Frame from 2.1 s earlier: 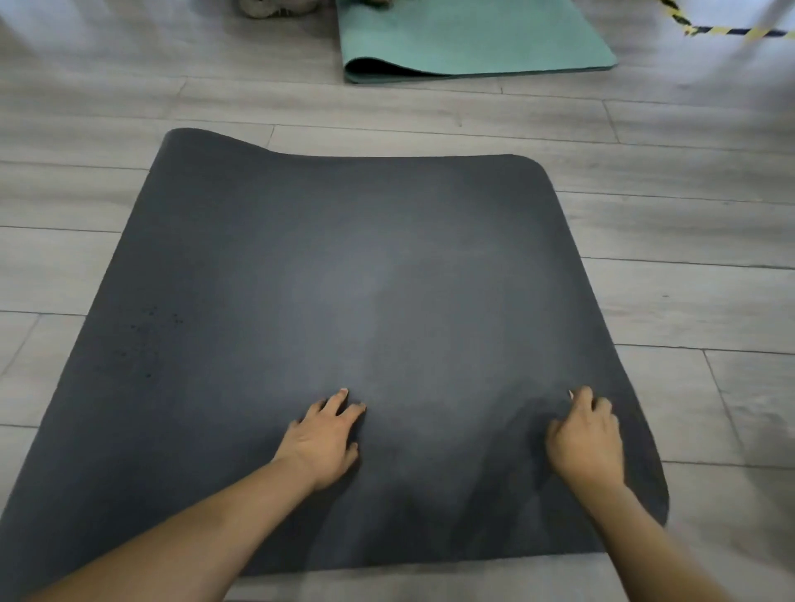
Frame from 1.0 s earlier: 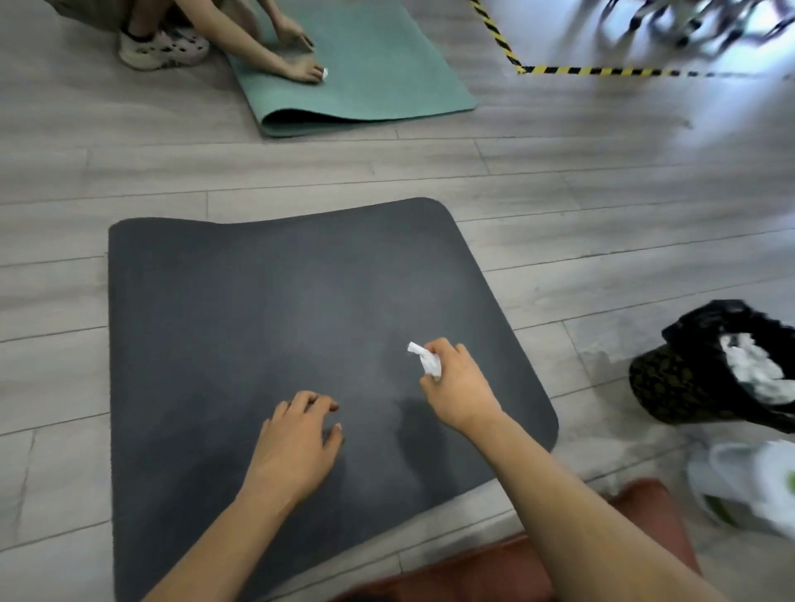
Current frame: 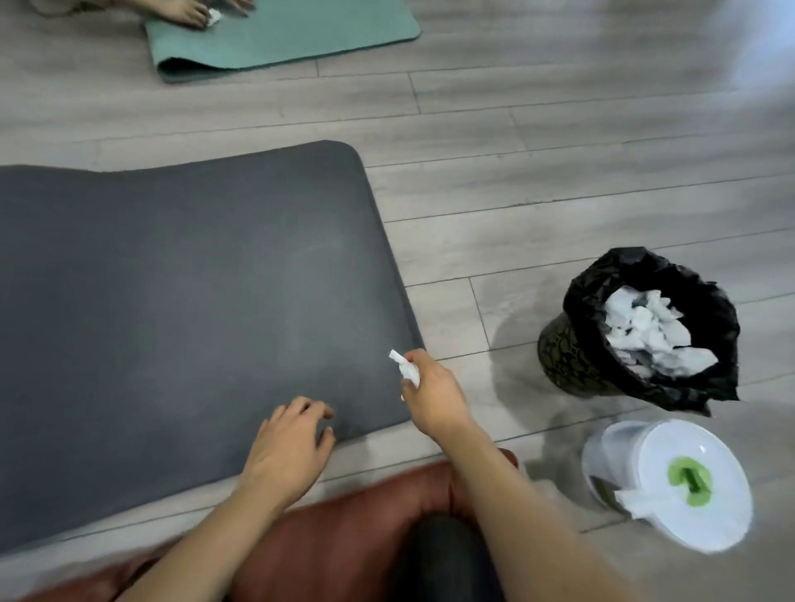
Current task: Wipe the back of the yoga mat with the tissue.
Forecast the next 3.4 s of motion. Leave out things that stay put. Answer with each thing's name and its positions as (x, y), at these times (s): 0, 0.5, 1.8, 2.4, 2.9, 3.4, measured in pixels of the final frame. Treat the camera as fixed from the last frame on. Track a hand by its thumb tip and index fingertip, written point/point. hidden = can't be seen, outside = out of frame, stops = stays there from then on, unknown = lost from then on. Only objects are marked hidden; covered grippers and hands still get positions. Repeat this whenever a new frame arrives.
dark gray yoga mat: (174, 310) (202, 305) (151, 332) (177, 343) stops
crumpled white tissue: (407, 369) (441, 372) (242, 435) (196, 446) (179, 417) (184, 381)
left hand: (330, 423)/(334, 408) (397, 423)/(393, 415) (254, 356)/(248, 359) (137, 415)/(152, 420) (57, 408)/(62, 407) outside
right hand: (413, 381)/(405, 369) (444, 378)/(438, 374) (229, 449)/(235, 416) (198, 453)/(176, 421) (171, 428)/(163, 384) (136, 382)/(185, 377)

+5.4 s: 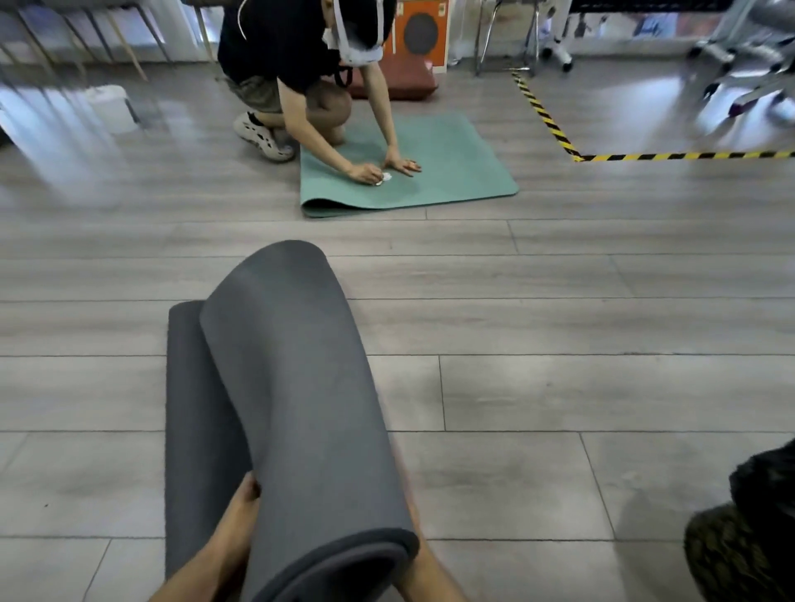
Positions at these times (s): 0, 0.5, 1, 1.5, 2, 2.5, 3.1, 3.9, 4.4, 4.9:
dark gray yoga mat: hidden hidden (269, 427) (115, 466) (162, 456) (190, 455) (233, 442) (254, 415) (233, 394) (227, 382)
crumpled white tissue: hidden hidden (320, 495) (279, 505) (337, 498) (394, 492) (391, 452) (304, 400) (241, 351) (240, 350)

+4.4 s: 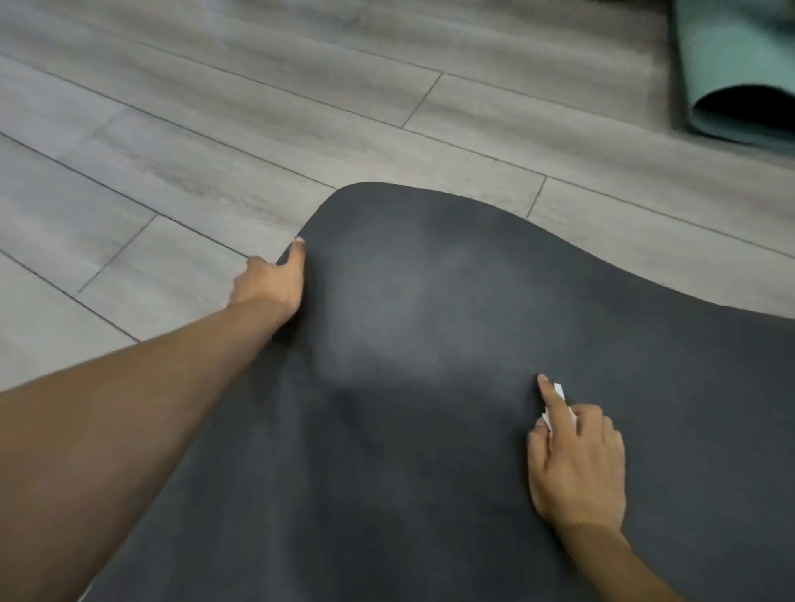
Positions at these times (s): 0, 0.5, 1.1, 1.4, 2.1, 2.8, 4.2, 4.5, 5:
dark gray yoga mat: (497, 459) (494, 436) (491, 532) stops
crumpled white tissue: (558, 410) (554, 404) (583, 415) outside outside outside outside outside outside
left hand: (305, 247)/(263, 271) (332, 254)/(308, 207) (523, 381)/(518, 350) (516, 378)/(509, 348) outside outside outside outside outside
right hand: (548, 425)/(553, 384) (542, 420)/(550, 378) (601, 428)/(614, 391) outside outside outside outside outside outside

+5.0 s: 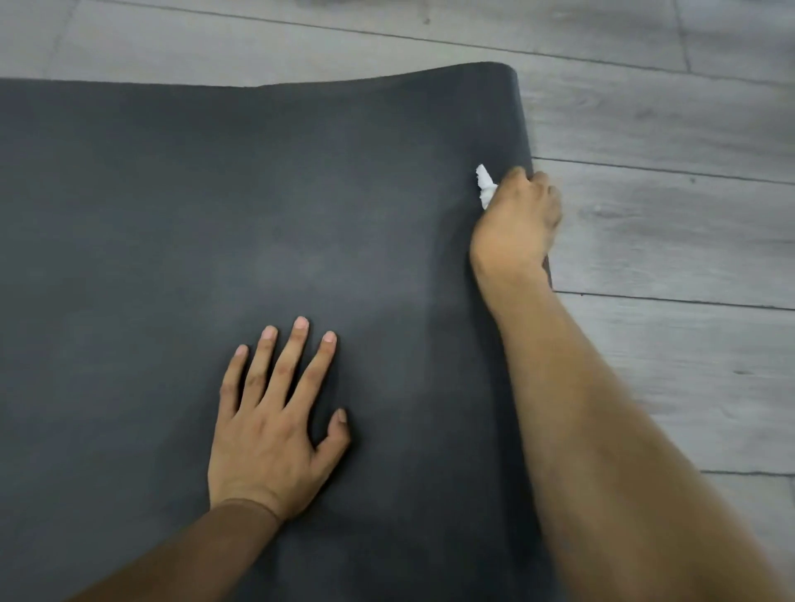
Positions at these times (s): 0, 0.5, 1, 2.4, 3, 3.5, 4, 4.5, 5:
crumpled white tissue: (486, 187) (496, 215) (478, 243) (504, 296) (373, 381) (365, 455) (396, 503) outside outside
left hand: (334, 410)/(321, 339) (337, 408)/(322, 337) (337, 405)/(318, 335) (326, 432)/(322, 390) (298, 574)/(293, 491) (298, 591)/(294, 496) outside/(300, 490) outside/(277, 548) outside
right hand: (520, 205)/(518, 196) (513, 231)/(515, 218) (509, 263)/(514, 248) (528, 318)/(525, 304) (406, 404)/(399, 393) (436, 469)/(427, 455) (430, 527)/(432, 502) outside outside

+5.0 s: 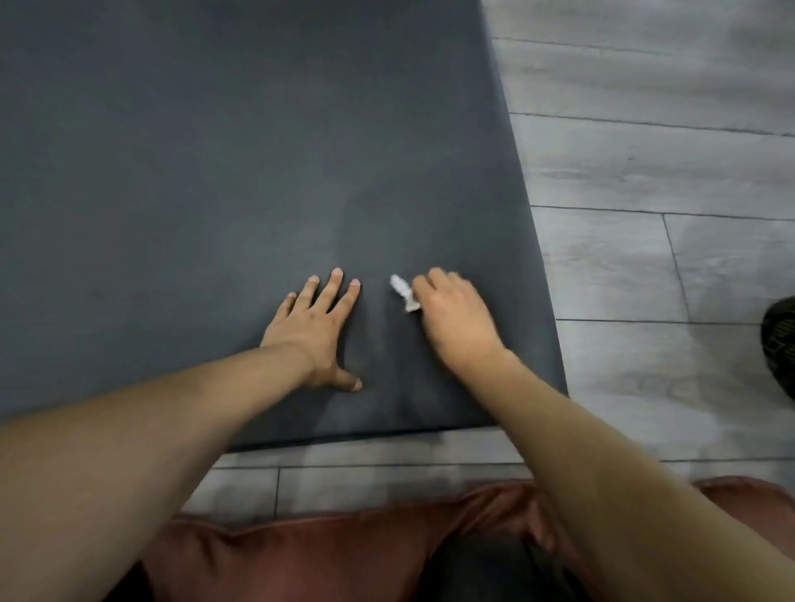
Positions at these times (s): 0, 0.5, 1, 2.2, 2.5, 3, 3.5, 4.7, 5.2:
crumpled white tissue: (406, 294) (408, 347) (328, 285) (296, 56) (298, 59) outside outside (240, 27) outside
left hand: (364, 385)/(355, 275) (363, 385)/(355, 278) (275, 264)/(275, 222) (222, 54)/(215, 18) (222, 59)/(216, 21) (220, 62)/(216, 23) (220, 63)/(216, 24) (182, 95)/(181, 58) (180, 95)/(182, 62)
right hand: (437, 306)/(431, 297) (460, 355)/(455, 347) (348, 290)/(344, 288) (304, 57)/(308, 64) (306, 61)/(309, 65) outside outside (250, 36)/(252, 35) outside

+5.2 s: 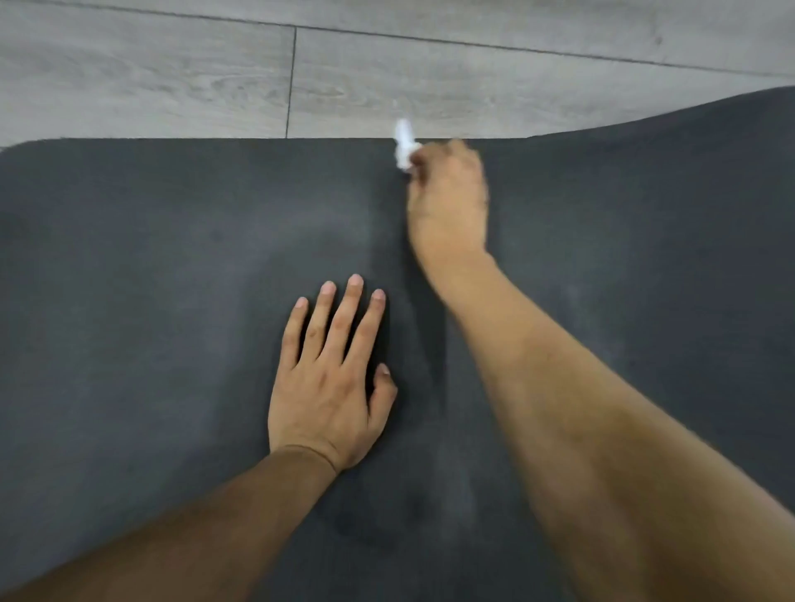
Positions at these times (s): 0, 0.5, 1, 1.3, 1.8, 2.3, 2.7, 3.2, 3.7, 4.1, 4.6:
crumpled white tissue: (406, 146) (518, 127) (573, 186) (579, 189) (496, 216) (603, 261) (408, 278) (613, 355) (582, 348) (526, 322) (486, 357)
left hand: (375, 363)/(368, 295) (374, 364)/(368, 294) (373, 364)/(365, 296) (370, 348)/(370, 291) (384, 294)/(398, 225) (387, 301)/(401, 230) (388, 297)/(399, 228) (393, 294)/(406, 229) (397, 350)/(413, 231) (351, 431)/(428, 308) (357, 436)/(443, 346)
right hand: (430, 174)/(418, 163) (509, 167)/(498, 156) (602, 218)/(596, 212) (599, 210)/(595, 205) (519, 253)/(505, 234) (612, 293)/(605, 278) (448, 312)/(439, 311) (605, 397)/(604, 374) (586, 384)/(588, 366) (545, 391)/(540, 374) (478, 402)/(477, 383)

